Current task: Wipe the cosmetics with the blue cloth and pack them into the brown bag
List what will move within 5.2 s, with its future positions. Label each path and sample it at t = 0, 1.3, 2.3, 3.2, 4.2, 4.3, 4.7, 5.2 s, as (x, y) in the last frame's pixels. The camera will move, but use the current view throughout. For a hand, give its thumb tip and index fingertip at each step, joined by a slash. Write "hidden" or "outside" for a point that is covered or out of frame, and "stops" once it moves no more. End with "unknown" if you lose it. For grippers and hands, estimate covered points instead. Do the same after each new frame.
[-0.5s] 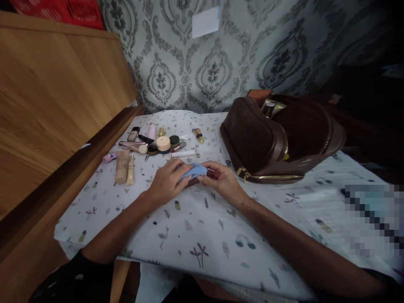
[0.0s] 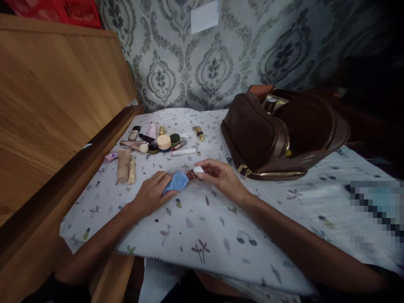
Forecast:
dark red bottle with white cap: (189, 176) (191, 187) (197, 176) (210, 176) (318, 130) (308, 136) hidden hidden
blue cloth: (177, 182) (178, 187) (184, 177) (175, 176) (171, 172) stops
left hand: (178, 191)/(175, 181) (178, 193)/(174, 186) (180, 189)/(188, 181) (174, 176)/(179, 170) (292, 170)/(310, 161) (291, 171)/(309, 162) (290, 173)/(308, 162) (293, 175)/(311, 162)
right hand: (195, 174)/(194, 167) (202, 174)/(203, 175) (205, 172)/(202, 169) (223, 172)/(225, 173) (325, 116)/(323, 116) (318, 122)/(316, 121) (316, 118)/(312, 120) (304, 128)/(298, 129)

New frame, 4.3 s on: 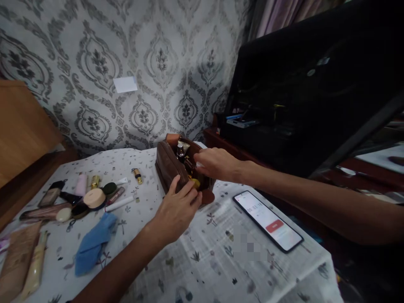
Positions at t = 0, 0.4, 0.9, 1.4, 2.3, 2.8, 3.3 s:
left hand: (194, 206)/(202, 195) (195, 206)/(202, 195) (197, 208)/(203, 194) (196, 196)/(196, 197) (192, 203)/(188, 200) (195, 205)/(188, 203) (198, 203)/(192, 201)
right hand: (198, 167)/(199, 164) (197, 164)/(198, 163) (196, 168)/(195, 168) (198, 166)/(198, 165) (199, 166)/(197, 166) (217, 173)/(210, 178) (216, 179)/(209, 183)

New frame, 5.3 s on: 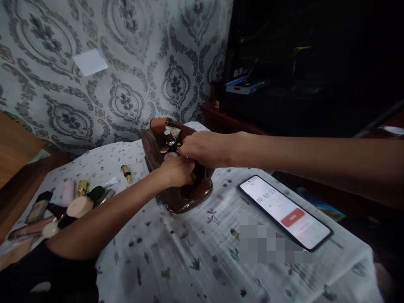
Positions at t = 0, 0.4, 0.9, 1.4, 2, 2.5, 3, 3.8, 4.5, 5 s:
white tube with black cap: (110, 183) (110, 183) (110, 183) (110, 183) (110, 183) (110, 183) (110, 183) (110, 183) (110, 183) (96, 176)
left hand: (189, 180)/(190, 169) (188, 180)/(189, 168) (184, 176)/(178, 176) (148, 222)/(158, 208) (130, 213)/(133, 204) (128, 214)/(132, 209) (99, 200)/(105, 190) (98, 185)/(100, 172) (91, 197)/(92, 182) (92, 190)/(89, 179)

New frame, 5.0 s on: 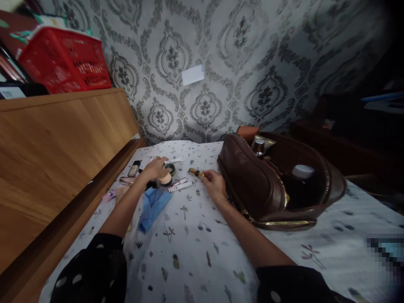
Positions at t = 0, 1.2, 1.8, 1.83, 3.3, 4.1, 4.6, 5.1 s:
blue cloth: (153, 207) (153, 207) (153, 203) (155, 204) (175, 222) (150, 205) (150, 205) (162, 218)
white tube with black cap: (174, 161) (176, 177) (179, 210) (179, 214) (185, 217) (183, 213) (188, 215) (192, 223)
small gold and black bottle: (196, 173) hidden (192, 183) stops
left hand: (170, 171)/(168, 161) (185, 172)/(180, 178) (155, 205)/(162, 202) (157, 204)/(163, 200) (179, 211)/(182, 210) (175, 209)/(179, 201) (183, 216)/(183, 215) (166, 201)/(168, 200)
right hand: (201, 177)/(201, 175) (184, 185)/(185, 183) (196, 217)/(194, 213) (196, 217)/(194, 214) (196, 218)/(196, 213) (199, 210)/(201, 206) (202, 204)/(206, 207) (205, 202)/(207, 206)

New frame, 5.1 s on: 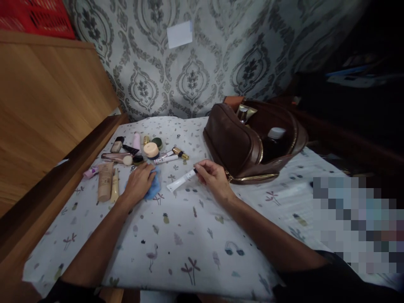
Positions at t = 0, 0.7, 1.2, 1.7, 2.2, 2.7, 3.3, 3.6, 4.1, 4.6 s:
blue cloth: (152, 185) (176, 185) (173, 187) (175, 192) (167, 194) (168, 195) (166, 193) stops
white tube with black cap: (182, 180) (185, 175) (189, 171) (191, 170) (192, 193) (188, 196) (186, 190) (182, 187) (184, 190) (182, 183)
left hand: (155, 171)/(156, 170) (183, 186)/(181, 187) (179, 182)/(176, 184) (181, 185)/(178, 191) (175, 178)/(178, 179) (175, 178)/(177, 180) (171, 173)/(168, 183) (170, 173)/(167, 182) (164, 168)/(174, 169) (171, 174)/(172, 176)
right hand: (193, 164)/(195, 169) (192, 167)/(191, 166) (201, 158)/(196, 159) (193, 166)/(188, 167) (177, 187)/(182, 194) (176, 186)/(185, 199) (176, 189)/(180, 193) (174, 192)/(183, 190) (178, 181)/(178, 193) (176, 185)/(183, 188)

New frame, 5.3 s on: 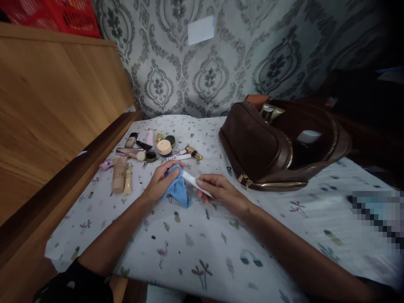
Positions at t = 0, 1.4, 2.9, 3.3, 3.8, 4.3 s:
blue cloth: (177, 187) (174, 186) (149, 181) stops
white tube with black cap: (195, 183) (190, 183) (200, 172) (200, 175) (200, 176) (198, 173)
left hand: (181, 168)/(185, 166) (183, 171)/(186, 170) (192, 184)/(189, 188) (192, 185)/(185, 191) (195, 186)/(189, 190) (194, 181)/(189, 185)
right hand: (193, 181)/(198, 190) (192, 183)/(185, 192) (201, 174)/(198, 170) (216, 161)/(210, 165) (217, 159)/(210, 165) (218, 159)/(211, 156)

